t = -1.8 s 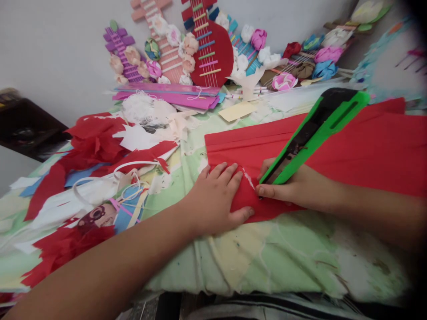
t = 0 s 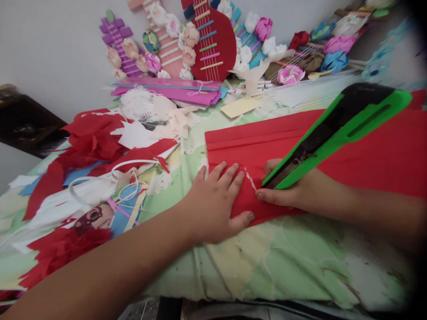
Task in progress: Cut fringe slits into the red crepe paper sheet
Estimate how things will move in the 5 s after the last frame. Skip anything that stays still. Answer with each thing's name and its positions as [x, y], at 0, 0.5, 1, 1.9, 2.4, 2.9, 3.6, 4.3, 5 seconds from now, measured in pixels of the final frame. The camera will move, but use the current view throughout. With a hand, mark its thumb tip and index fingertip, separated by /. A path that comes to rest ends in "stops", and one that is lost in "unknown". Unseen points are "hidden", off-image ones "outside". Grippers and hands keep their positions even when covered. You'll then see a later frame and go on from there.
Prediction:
green utility knife: [330, 132] [334, 141] [328, 133] [334, 140] [338, 142] [327, 135] [335, 142] [331, 138] [342, 143]
right hand: [255, 194]/[275, 189] [254, 203]/[273, 192] [260, 200]/[275, 191] [258, 204]/[272, 194] [257, 200]/[271, 188] [261, 203]/[278, 194] [260, 211]/[276, 194] [266, 214]/[284, 199] [261, 216]/[280, 201]

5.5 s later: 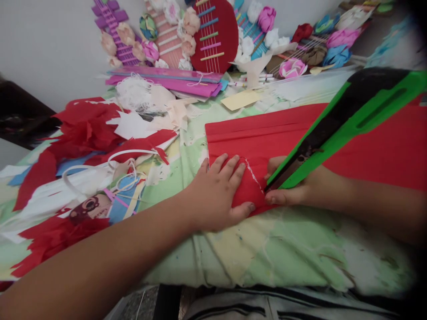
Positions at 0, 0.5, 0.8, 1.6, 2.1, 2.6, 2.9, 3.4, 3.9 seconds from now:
green utility knife: [339, 124] [344, 131] [350, 140] [342, 123] [339, 128] [352, 141] [331, 113] [338, 136] [350, 144]
right hand: [263, 199]/[279, 189] [263, 202]/[278, 190] [261, 200]/[275, 187] [266, 199]/[283, 190] [261, 203]/[280, 193] [262, 201]/[274, 189] [281, 150]/[286, 167] [270, 191]/[281, 193] [268, 198]/[275, 193]

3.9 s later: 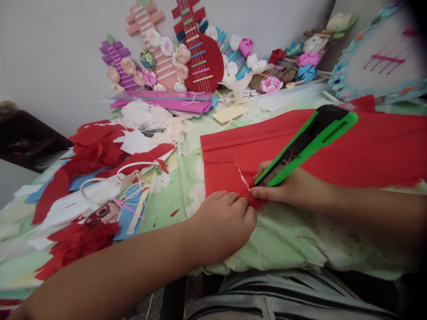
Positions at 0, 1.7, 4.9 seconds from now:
green utility knife: [304, 145] [231, 157] [270, 100]
left hand: [245, 215]/[246, 214] [253, 223]/[253, 214] [213, 114]/[207, 117]
right hand: [251, 193]/[258, 189] [216, 159]/[216, 139] [232, 110]/[232, 109]

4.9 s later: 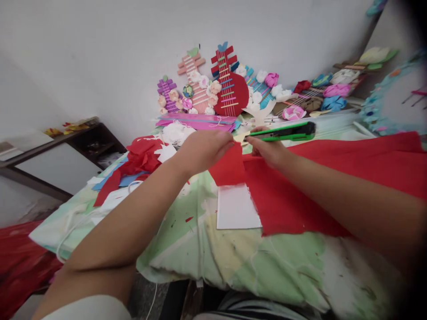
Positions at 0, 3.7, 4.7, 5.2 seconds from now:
green utility knife: [284, 133] [269, 168] stops
small red crepe paper piece: [229, 165] [229, 157] stops
left hand: [230, 144]/[226, 145] [228, 137]/[226, 134] [222, 135]/[225, 134] [224, 133]/[227, 133]

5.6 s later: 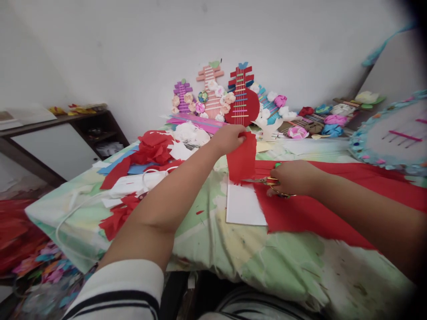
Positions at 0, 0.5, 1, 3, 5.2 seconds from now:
gold-handled scissors: [270, 182] [256, 183] [250, 182] [283, 166] [269, 147]
small red crepe paper piece: [242, 160] [240, 156] [239, 154] [222, 138] [232, 148]
left hand: [241, 138]/[243, 139] [239, 135]/[242, 136] [235, 133]/[238, 134] [213, 131]/[212, 127] [238, 154]/[235, 152]
right hand: [268, 193]/[282, 187] [246, 191]/[267, 189] [243, 191]/[261, 188] [270, 161]/[268, 176] [249, 147]/[258, 154]

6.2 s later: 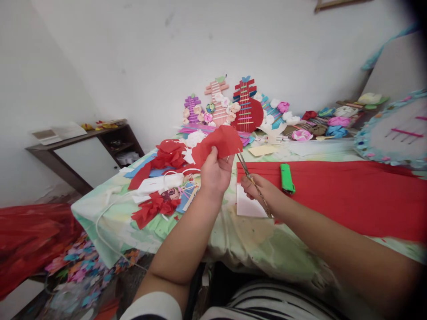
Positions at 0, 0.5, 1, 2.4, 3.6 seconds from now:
gold-handled scissors: [252, 180] [255, 175] [261, 175] [264, 184] [263, 183]
small red crepe paper piece: [218, 145] [222, 146] [224, 147] [221, 148] [227, 149]
left hand: [214, 146]/[219, 137] [221, 147]/[223, 137] [225, 149]/[224, 138] [220, 151]/[222, 141] [223, 153]/[230, 144]
right hand: [237, 177]/[244, 188] [243, 171]/[250, 185] [251, 167]/[255, 185] [255, 175]/[256, 198] [254, 178]/[256, 196]

